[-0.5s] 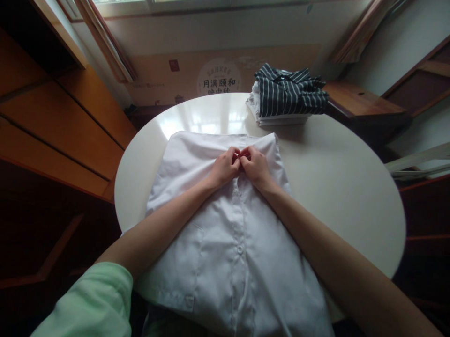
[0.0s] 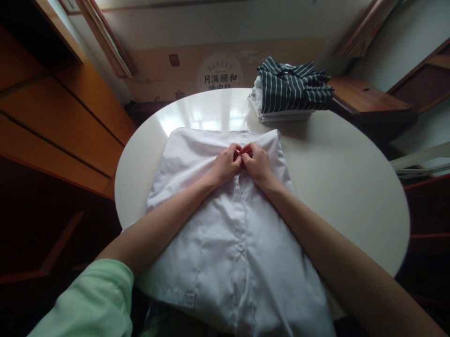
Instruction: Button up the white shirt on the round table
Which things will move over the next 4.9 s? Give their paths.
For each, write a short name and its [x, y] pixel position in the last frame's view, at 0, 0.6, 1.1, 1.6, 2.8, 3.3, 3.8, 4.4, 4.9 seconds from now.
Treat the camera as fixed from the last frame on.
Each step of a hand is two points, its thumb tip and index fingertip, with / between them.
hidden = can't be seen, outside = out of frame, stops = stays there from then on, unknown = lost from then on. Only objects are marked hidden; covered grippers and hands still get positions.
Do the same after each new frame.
left hand: [240, 157]/[244, 153] [240, 158]/[243, 153] [240, 157]/[243, 153] [240, 157]/[244, 153] [243, 158]/[244, 152] [240, 154]/[236, 138] [228, 155]/[219, 143] [224, 152]/[217, 143] [232, 199]/[233, 179]
right hand: [245, 155]/[242, 154] [245, 155]/[241, 154] [245, 155]/[241, 154] [245, 155]/[241, 154] [246, 153]/[243, 153] [248, 152]/[244, 153] [247, 153]/[243, 156] [245, 153]/[244, 159] [241, 156]/[240, 163]

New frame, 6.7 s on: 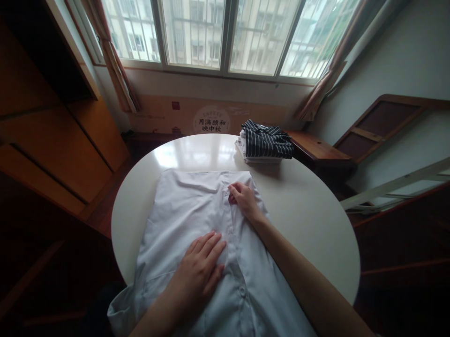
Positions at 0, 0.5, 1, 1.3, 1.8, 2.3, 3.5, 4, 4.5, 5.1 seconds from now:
white button-up shirt: [219, 251] [219, 251] [220, 254] [221, 254] [222, 255] [223, 255] [212, 240] stops
right hand: [230, 187]/[228, 191] [236, 189]/[232, 187] [232, 188]/[228, 190] [231, 189]/[228, 190] [231, 189]/[228, 190] [231, 189]/[228, 191] [220, 201]/[217, 201] stops

